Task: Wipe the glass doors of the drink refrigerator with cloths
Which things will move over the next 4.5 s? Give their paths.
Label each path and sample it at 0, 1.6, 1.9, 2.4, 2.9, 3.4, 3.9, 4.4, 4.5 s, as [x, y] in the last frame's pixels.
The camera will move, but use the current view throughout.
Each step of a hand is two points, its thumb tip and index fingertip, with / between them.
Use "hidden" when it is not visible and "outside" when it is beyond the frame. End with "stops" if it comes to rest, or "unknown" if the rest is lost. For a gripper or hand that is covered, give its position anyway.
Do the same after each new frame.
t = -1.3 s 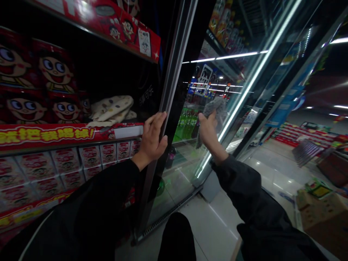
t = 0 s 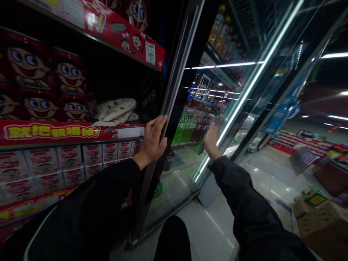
gray patterned cloth: hidden [205, 129] [183, 140] [205, 138] [209, 143] [167, 175] [170, 173] [174, 171] [164, 176]

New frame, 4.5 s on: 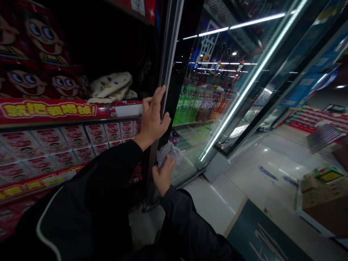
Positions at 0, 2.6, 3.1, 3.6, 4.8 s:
gray patterned cloth: [168, 154] [128, 178] [153, 146] [155, 150] [165, 166]
glass refrigerator door: [207, 81] [207, 81] [223, 71] [244, 65] [276, 67]
left hand: [168, 115]/[164, 88] [122, 168]/[123, 164] [149, 140]/[145, 134] [148, 138]/[146, 136] [160, 146]/[159, 141]
right hand: [156, 166]/[164, 155] [149, 126]/[137, 130] [151, 89]/[155, 93] [145, 91]/[146, 95] [171, 103]/[172, 108]

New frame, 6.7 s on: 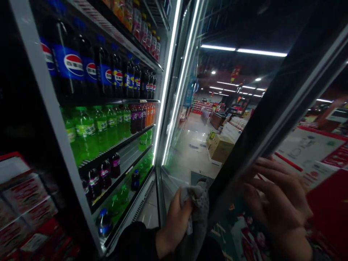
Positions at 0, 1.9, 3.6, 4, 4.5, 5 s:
gray patterned cloth: [198, 210] [218, 119] hidden [272, 126] [218, 118] [204, 123]
glass refrigerator door: [220, 120] [235, 120] [261, 122] [252, 123] [247, 122] [249, 124]
left hand: [194, 194]/[193, 190] [218, 128]/[221, 119] unknown
right hand: [243, 180]/[244, 185] [228, 191]/[253, 186] [260, 163]/[316, 154] [258, 165]/[308, 156] [254, 169]/[303, 159] [259, 167]/[304, 155]

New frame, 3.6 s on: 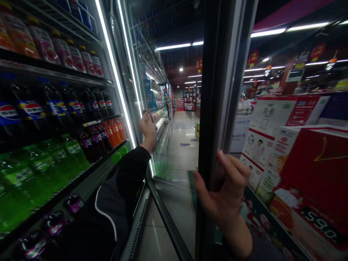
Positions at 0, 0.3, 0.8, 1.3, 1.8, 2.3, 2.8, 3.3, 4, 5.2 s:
gray patterned cloth: hidden [190, 125] [161, 123] [156, 130] [181, 125] [147, 118] [154, 120] [162, 123] [157, 129] [148, 130]
glass refrigerator door: [177, 123] [171, 127] [174, 124] [169, 129] [165, 128] [172, 124] [169, 129] [173, 124] [169, 131] [172, 130]
right hand: [197, 171]/[227, 154] [196, 174]/[223, 157] [197, 179]/[224, 159] [197, 176]/[221, 156] [196, 184]/[218, 162] [190, 180]/[218, 159] [191, 179]/[219, 159] [191, 178]/[220, 160] [193, 176]/[219, 158] [192, 176]/[217, 162]

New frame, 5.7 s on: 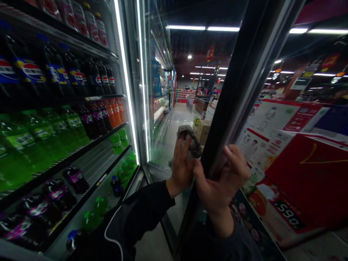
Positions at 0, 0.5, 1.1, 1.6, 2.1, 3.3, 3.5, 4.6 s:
gray patterned cloth: [189, 141] [159, 128] [177, 138] [162, 129] [150, 135] [151, 123] [171, 129] [152, 122]
left hand: [191, 163]/[189, 140] [162, 133]/[157, 123] [179, 154]/[184, 136] [169, 138]/[166, 128] [153, 131]/[155, 128] [157, 127]/[154, 120] [175, 141]/[173, 128] [154, 126]/[153, 121]

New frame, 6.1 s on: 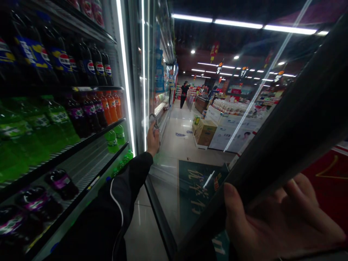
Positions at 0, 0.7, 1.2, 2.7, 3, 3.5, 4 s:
gray patterned cloth: [154, 123] [210, 157] [169, 131] [174, 119] [155, 116] [236, 127] [179, 113]
glass refrigerator door: [207, 112] [196, 113] [206, 111] [210, 111] [213, 112] [206, 112] [211, 108]
left hand: [157, 129]/[155, 122] [209, 201]/[225, 176] [175, 140]/[170, 127] [176, 122]/[172, 109] [158, 116]/[154, 111] [234, 164]/[252, 131] [181, 112]/[176, 97]
right hand: [214, 183]/[280, 187] [210, 187]/[279, 191] [210, 186]/[287, 193] [217, 185]/[288, 185] [220, 185]/[289, 184] [223, 186]/[283, 186] [220, 183]/[288, 182]

